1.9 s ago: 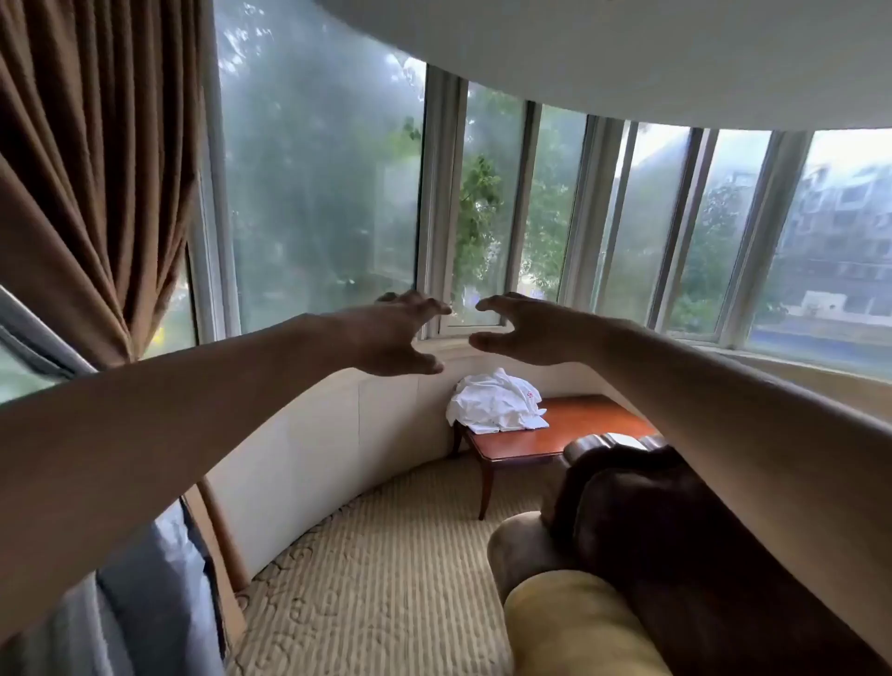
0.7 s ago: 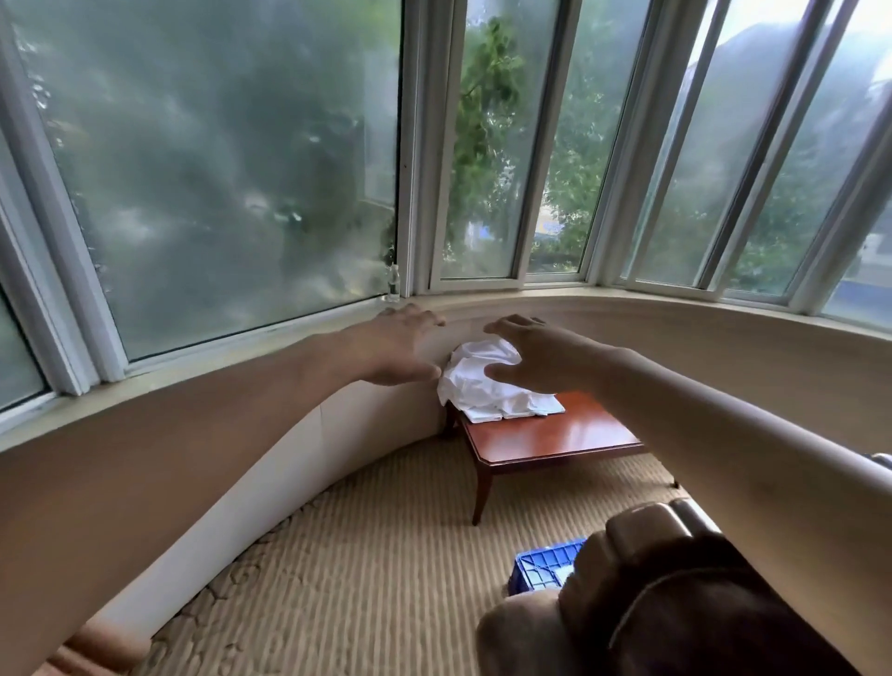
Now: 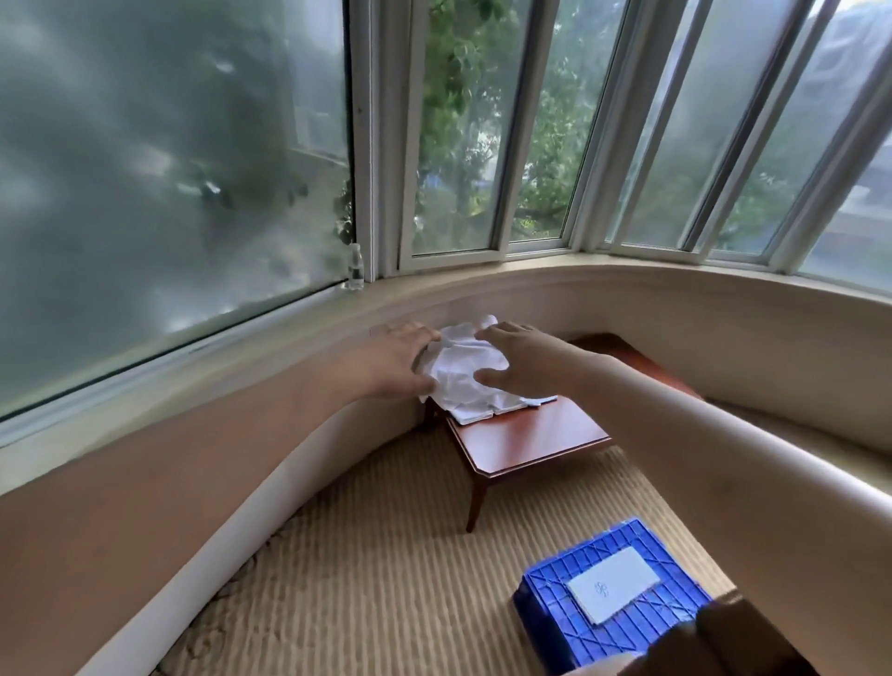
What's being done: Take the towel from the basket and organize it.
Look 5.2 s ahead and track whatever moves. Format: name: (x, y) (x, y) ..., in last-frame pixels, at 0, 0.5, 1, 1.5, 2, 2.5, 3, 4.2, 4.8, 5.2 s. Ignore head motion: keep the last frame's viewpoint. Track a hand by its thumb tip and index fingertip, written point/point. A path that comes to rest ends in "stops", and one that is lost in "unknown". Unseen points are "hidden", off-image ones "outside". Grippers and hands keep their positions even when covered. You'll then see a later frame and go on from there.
white towel bunch with red logos: (460, 365) (460, 365) (460, 365) (460, 365) (460, 365) (460, 365) (460, 365) (484, 372) (484, 381) (499, 370)
left hand: (437, 382)/(439, 329) (469, 327)/(465, 299) (481, 316)/(478, 298) (493, 297)/(493, 286) (501, 299)/(499, 290) (537, 319)/(524, 312) (527, 335)/(512, 328) (487, 360)/(487, 344) (487, 354)/(489, 346) (508, 331)/(509, 325)
right hand: (476, 371)/(475, 331) (495, 335)/(495, 312) (509, 322)/(509, 307) (516, 298)/(517, 289) (525, 297)/(522, 290) (560, 316)/(549, 312) (543, 329)/(531, 325) (506, 363)/(491, 343) (509, 351)/(500, 347) (530, 326)/(524, 322)

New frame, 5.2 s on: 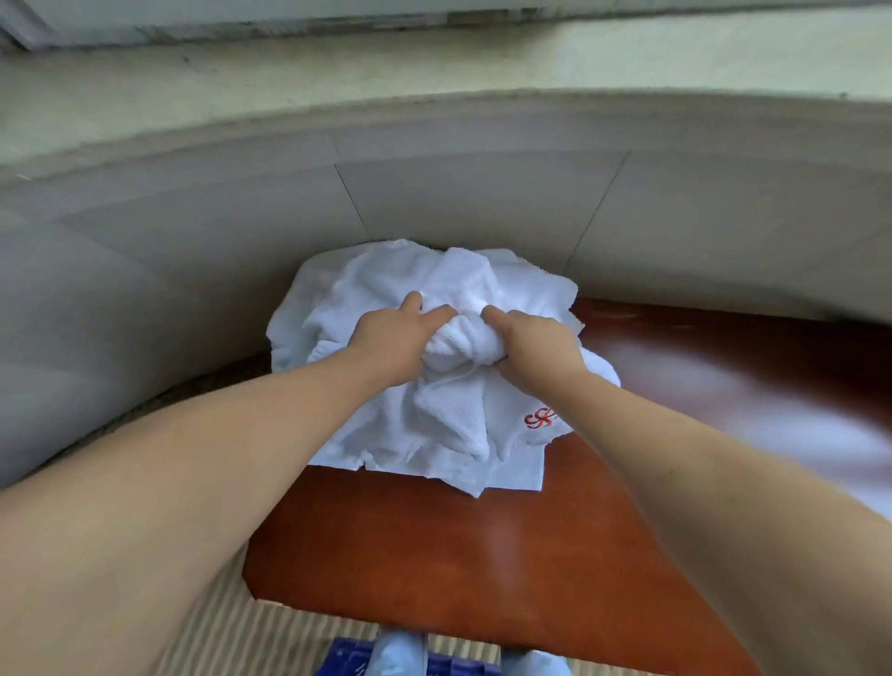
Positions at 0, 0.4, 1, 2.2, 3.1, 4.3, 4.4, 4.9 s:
white towel bunch with red logos: (457, 355) (557, 374) (834, 434) (776, 408) stops
white towel bunch with red logo: hidden (352, 282) (352, 282) (352, 282) (429, 352) (435, 349) (439, 348) (538, 326)
left hand: (403, 352)/(445, 315) (578, 364)/(631, 306) outside (618, 427)/(636, 353) (394, 378)/(388, 305) (375, 365)/(396, 332) (374, 366)/(398, 329) (521, 349)/(562, 293)
right hand: (506, 355)/(496, 331) (732, 381)/(719, 338) outside (679, 417)/(691, 358) (414, 379)/(414, 307) (444, 352)/(422, 336) (454, 352)/(428, 333) (660, 343)/(620, 302)

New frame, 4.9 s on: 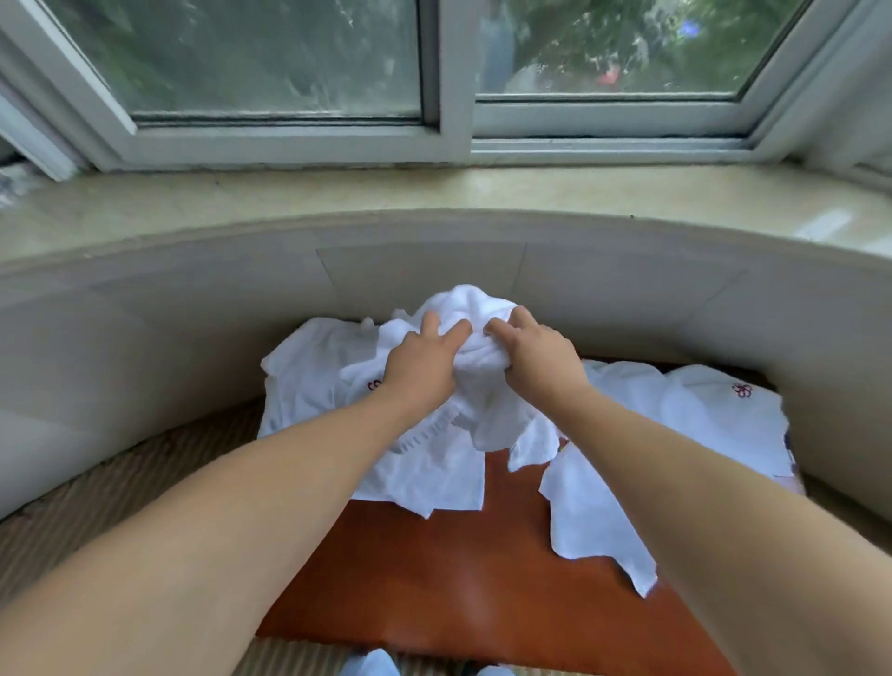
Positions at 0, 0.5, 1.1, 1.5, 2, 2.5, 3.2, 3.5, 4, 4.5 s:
white towel bunch with red logo: (477, 369) (685, 415) (674, 477) stops
white towel bunch with blue logo: (314, 369) (314, 369) (314, 369) (314, 369) (314, 369) (314, 369) (391, 411) (392, 417) (397, 410) (417, 367)
left hand: (436, 368)/(462, 333) (729, 395)/(759, 365) (719, 486)/(734, 435) (671, 493)/(685, 447) (509, 443)/(514, 399) (370, 435)/(370, 389) (364, 429)/(362, 380) (355, 420)/(361, 387) (352, 414)/(362, 383) (373, 351)/(391, 308)
right hand: (520, 362)/(497, 338) (865, 407)/(828, 367) (764, 490)/(786, 443) (686, 499)/(721, 457) (522, 447)/(540, 400) (395, 436)/(401, 388) (381, 425)/(370, 376) (380, 412)/(375, 388) (403, 400)/(387, 388) (449, 333)/(431, 314)

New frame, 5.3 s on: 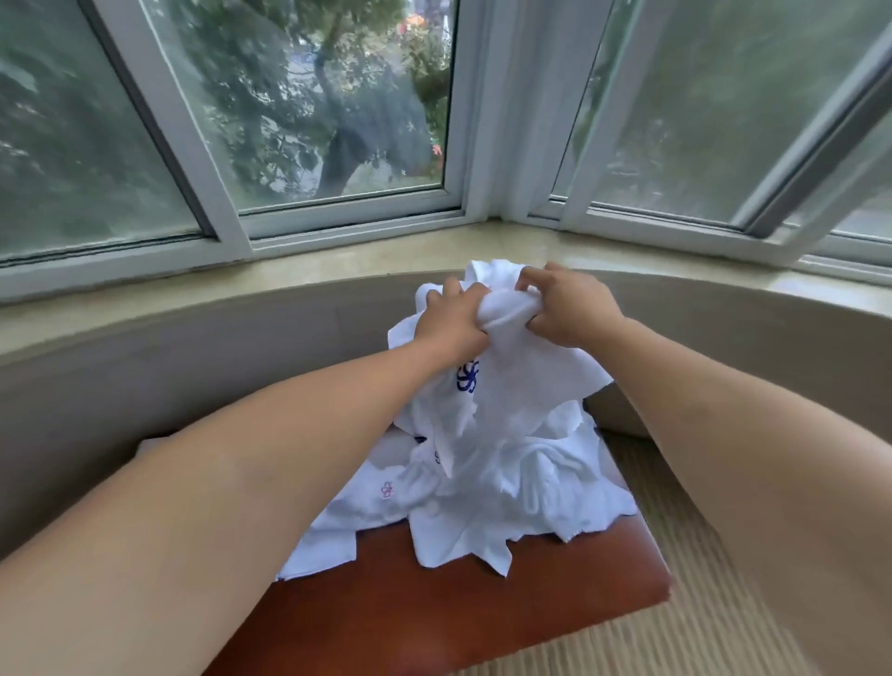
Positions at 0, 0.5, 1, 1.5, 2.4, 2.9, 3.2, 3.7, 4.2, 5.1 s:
white towel bunch with blue logo: (495, 369) (526, 444) (508, 446) stops
white towel with red logo: (376, 488) (376, 488) (376, 488) (376, 488) (376, 488) (297, 458) (262, 445) (241, 406) (499, 395) (553, 446)
left hand: (473, 334)/(487, 296) (523, 430)/(526, 394) (512, 452)/(509, 415) (503, 449)/(504, 414) (328, 506)/(337, 473) (306, 500)/(323, 490) (295, 487)/(309, 479) (343, 395)/(351, 385) (499, 399)/(505, 385) (306, 489)/(308, 467)
right hand: (543, 314)/(520, 294) (555, 426)/(553, 397) (510, 452)/(531, 418) (507, 447)/(524, 414) (375, 505)/(367, 480) (367, 522)/(360, 503) (342, 507)/(343, 496) (355, 425)/(356, 409) (539, 414)/(530, 382) (342, 482)/(340, 449)

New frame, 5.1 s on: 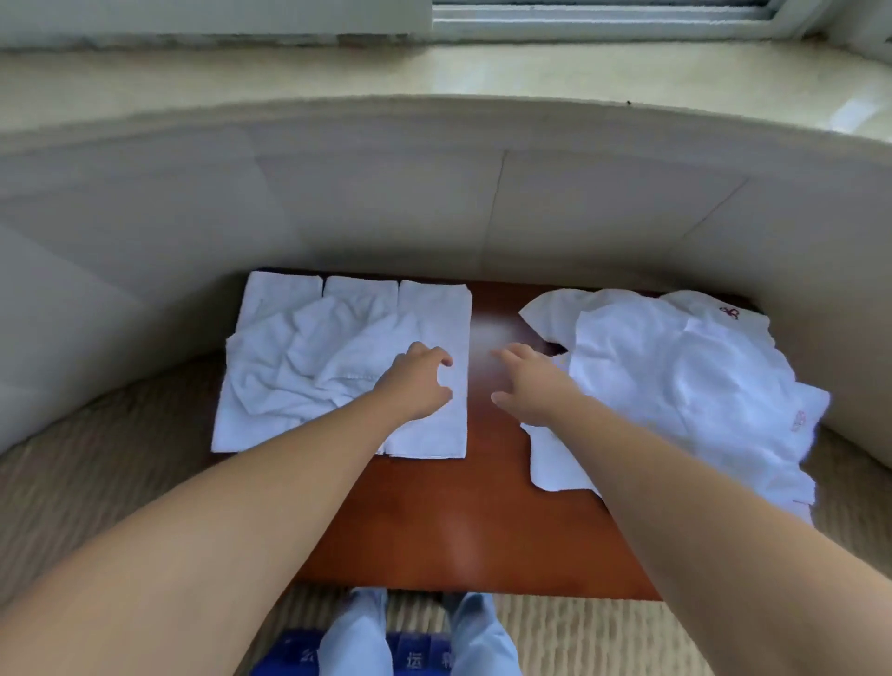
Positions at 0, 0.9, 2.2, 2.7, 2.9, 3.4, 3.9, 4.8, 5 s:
crumpled white towel: (321, 355) (344, 354) (595, 266) (758, 363) (686, 367) stops
white towel with red flower logo: hidden hidden hidden hidden hidden (357, 371) (357, 371) (373, 374) (375, 371)
left hand: (449, 389)/(449, 361) (327, 381)/(317, 355) (570, 229)/(567, 224) (826, 343)/(801, 299) (725, 347)/(710, 308) (477, 356)/(470, 323) (337, 419)/(339, 395) (364, 341)/(355, 330) (361, 343)/(355, 337)
right hand: (494, 393)/(491, 348) (374, 388)/(356, 342) (706, 232)/(686, 216) outside (848, 364)/(839, 310) (588, 362)/(569, 319) (410, 426)/(401, 394) (388, 345)/(383, 333) (387, 345)/(388, 336)

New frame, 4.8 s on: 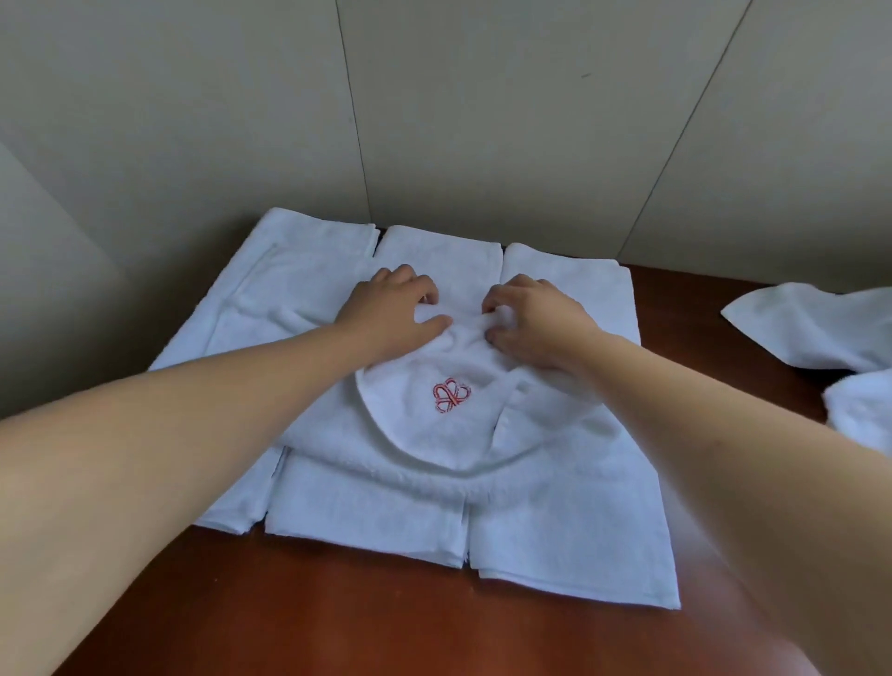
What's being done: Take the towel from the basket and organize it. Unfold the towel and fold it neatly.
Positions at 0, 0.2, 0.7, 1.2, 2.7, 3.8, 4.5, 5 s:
white towel with red flower logo: (453, 390) (457, 386) (500, 448) outside outside outside outside outside
left hand: (448, 319)/(433, 303) (444, 320)/(431, 312) (481, 345)/(465, 360) unknown
right hand: (493, 330)/(485, 311) (492, 329)/(495, 314) (674, 416)/(632, 381) unknown

